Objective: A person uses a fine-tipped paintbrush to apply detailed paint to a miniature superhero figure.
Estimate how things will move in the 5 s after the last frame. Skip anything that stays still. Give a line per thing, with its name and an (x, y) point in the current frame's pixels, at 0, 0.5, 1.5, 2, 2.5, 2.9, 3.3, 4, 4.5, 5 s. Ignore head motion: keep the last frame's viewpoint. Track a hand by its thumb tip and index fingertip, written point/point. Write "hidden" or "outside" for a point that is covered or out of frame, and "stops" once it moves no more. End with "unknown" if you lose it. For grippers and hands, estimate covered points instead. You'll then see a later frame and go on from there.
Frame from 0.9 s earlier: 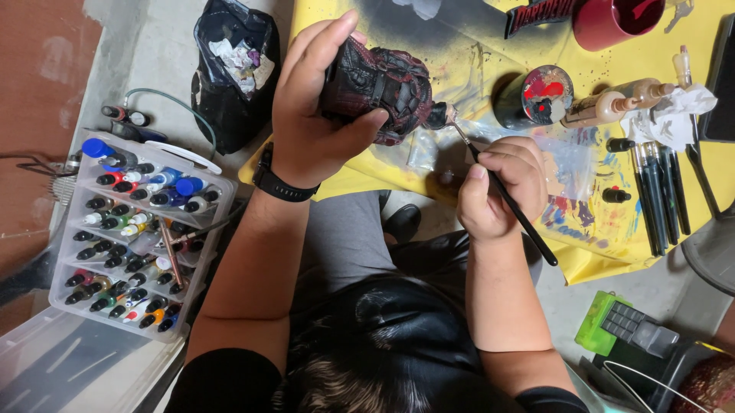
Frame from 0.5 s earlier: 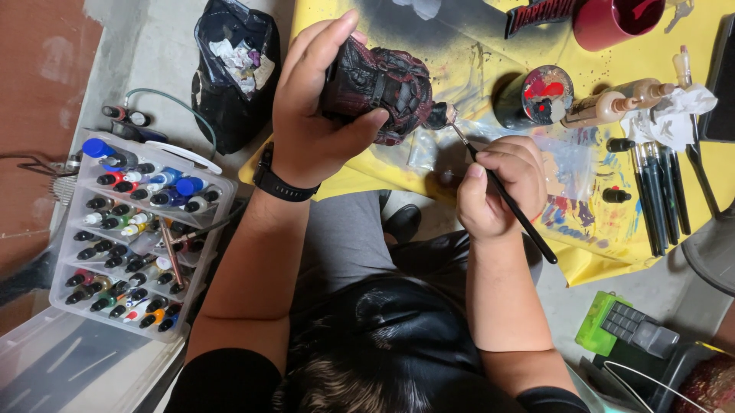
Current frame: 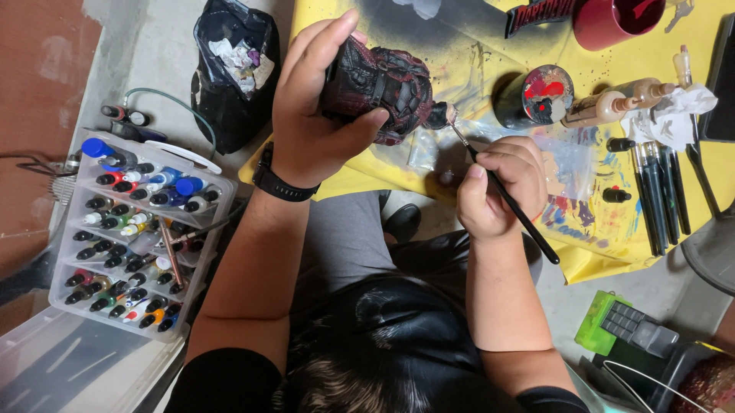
dark red and black superhero bust figure: (385, 91) (385, 90) (387, 90) (387, 89) (387, 97) stops
fine-tipped black paintbrush: (505, 193) (508, 195) (508, 195) (518, 200) (624, 245) (621, 244) (549, 222) (526, 214) (519, 214) (516, 212)
left hand: (383, 108)/(351, 19) (384, 109)/(352, 19) (384, 110)/(352, 17) (385, 104)/(352, 16) (365, 98)/(349, 11) (380, 97)/(359, 12) (382, 93)/(368, 10) stops
right hand: (480, 165)/(484, 161) (484, 165)/(488, 163) (482, 163)/(484, 162) (496, 174)/(500, 170) (606, 222)/(607, 220) (602, 219)/(601, 223) (526, 202)/(526, 193) (502, 190)/(500, 185) (492, 188)/(496, 182) (489, 186)/(491, 180)

